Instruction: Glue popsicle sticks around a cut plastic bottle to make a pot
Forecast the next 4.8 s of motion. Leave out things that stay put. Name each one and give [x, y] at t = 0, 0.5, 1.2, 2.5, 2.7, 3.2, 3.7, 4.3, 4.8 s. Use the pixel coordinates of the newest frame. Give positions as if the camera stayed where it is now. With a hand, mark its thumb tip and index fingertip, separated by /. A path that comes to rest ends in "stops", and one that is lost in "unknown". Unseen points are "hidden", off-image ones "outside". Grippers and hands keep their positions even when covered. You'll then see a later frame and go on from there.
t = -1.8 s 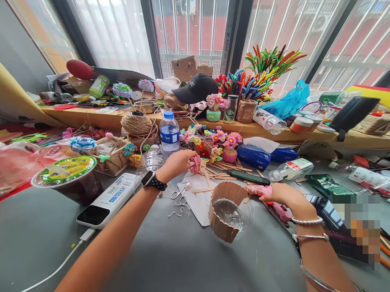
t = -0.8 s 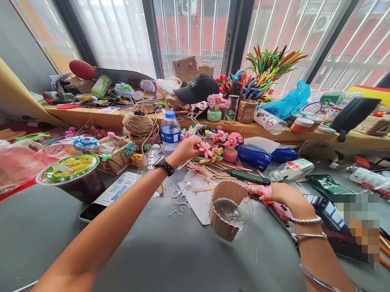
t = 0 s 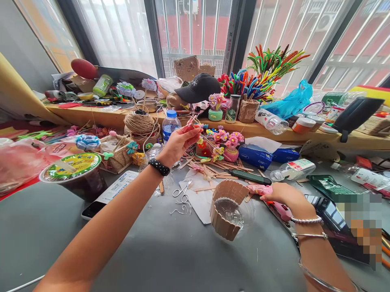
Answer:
pink pipe-cleaner flower on a stem: [193, 122] [196, 127] [198, 134] [201, 169] [200, 169] [203, 159] [197, 163] [193, 166] [193, 166]
left hand: [199, 130]/[198, 128] [200, 134]/[199, 133] [202, 139]/[199, 140] [195, 168]/[195, 170] [193, 168]/[193, 171] [193, 158]/[193, 159] [190, 159]/[190, 160] [178, 178]/[177, 174] [181, 176]/[182, 175]

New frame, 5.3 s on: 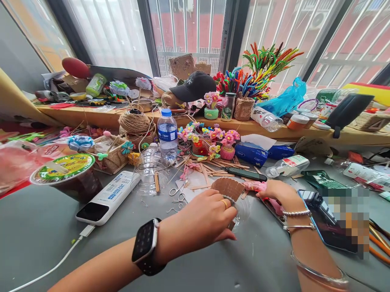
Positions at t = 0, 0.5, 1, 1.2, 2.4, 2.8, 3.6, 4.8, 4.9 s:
cut plastic bottle pot covered with popsicle sticks: [229, 200] [227, 202] [215, 204] [216, 205] [213, 213] [213, 212] [214, 209] [212, 203] [212, 203]
left hand: [235, 243]/[227, 222] [234, 233]/[223, 230] [224, 241]/[216, 238] [226, 239]/[213, 234] [219, 239]/[210, 247] [220, 238]/[211, 244] [232, 180]/[220, 185] [222, 189]/[223, 174] [222, 190]/[223, 175]
right hand: [260, 195]/[265, 193] [263, 195]/[264, 194] [265, 188]/[271, 190] [259, 184]/[266, 187] [208, 174]/[209, 173] [207, 175]/[209, 171] [216, 163]/[215, 165] [218, 181]/[221, 177] [217, 180]/[221, 178]

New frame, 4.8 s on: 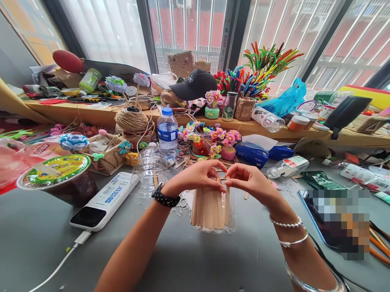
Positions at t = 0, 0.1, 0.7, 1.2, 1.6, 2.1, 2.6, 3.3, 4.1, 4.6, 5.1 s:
cut plastic bottle pot covered with popsicle sticks: [213, 204] [213, 204] [212, 208] [213, 210] [213, 211] [218, 200] [236, 165] [218, 163] stops
wooden popsicle stick: [227, 205] [226, 205] [225, 210] [226, 212] [227, 213] [228, 204] [242, 173] [224, 170] stops
left hand: [229, 192]/[228, 177] [229, 194]/[228, 177] [235, 202]/[233, 168] [239, 206]/[235, 166] [237, 203]/[233, 164] [235, 186]/[224, 151] [219, 154]/[224, 154] [217, 177]/[203, 155] [215, 179]/[199, 153] [211, 177]/[200, 154] [212, 177]/[202, 154]
right hand: [224, 183]/[226, 179] [223, 183]/[226, 180] [222, 186]/[227, 185] [219, 186]/[226, 186] [219, 187]/[222, 186] [224, 178]/[227, 182] [254, 155]/[255, 157] [236, 160]/[235, 161] [237, 159]/[238, 164] [236, 160]/[240, 169] [236, 162]/[239, 168]

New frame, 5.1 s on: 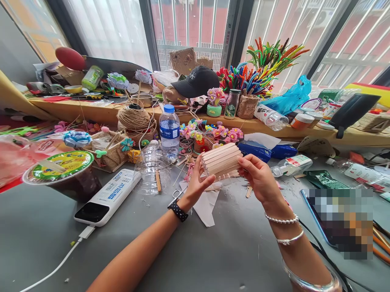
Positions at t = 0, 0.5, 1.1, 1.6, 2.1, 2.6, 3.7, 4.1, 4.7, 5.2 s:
cut plastic bottle pot covered with popsicle sticks: [221, 162] [220, 163] [221, 163] [221, 162] [221, 163] [222, 165] [220, 184] [216, 191] [215, 190] [220, 199]
wooden popsicle stick: [226, 169] [225, 170] [226, 170] [227, 172] [232, 175] [233, 177] [232, 197] [233, 202] [250, 156] [234, 172]
left hand: [215, 174]/[204, 152] [215, 175]/[204, 152] [215, 176]/[204, 153] [220, 183]/[200, 153] [224, 189]/[198, 157] [224, 192]/[200, 157] [228, 191]/[228, 176] [228, 199]/[220, 196] [239, 206]/[229, 205] [224, 181]/[222, 179]
right hand: [240, 160]/[242, 166] [238, 161]/[239, 165] [240, 161]/[242, 169] [241, 161]/[240, 168] [242, 167]/[242, 165] [243, 169]/[247, 172] [232, 188]/[233, 192] [230, 193]/[232, 196] [271, 156]/[269, 153] [249, 166]/[247, 166]

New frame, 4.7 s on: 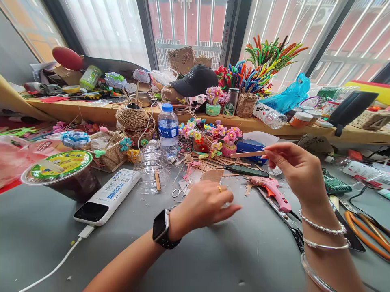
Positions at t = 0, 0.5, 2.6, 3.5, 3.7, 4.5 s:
cut plastic bottle pot covered with popsicle sticks: [213, 188] [218, 197] stops
pink hot glue gun: [271, 187] [271, 187] [274, 165] [262, 154] [261, 153] [245, 156]
wooden popsicle stick: [248, 154] [232, 171] [197, 148] [204, 177] [198, 183] [207, 185]
left hand: [237, 204]/[227, 203] [222, 179]/[220, 177] [185, 152]/[188, 151] [193, 173]/[194, 174] [189, 177]/[191, 179] [195, 184]/[189, 192]
right hand: [269, 154]/[267, 151] [247, 165]/[245, 165] [270, 170]/[277, 173] [261, 162]/[270, 165] [259, 162]/[268, 164] [246, 166]/[253, 164]

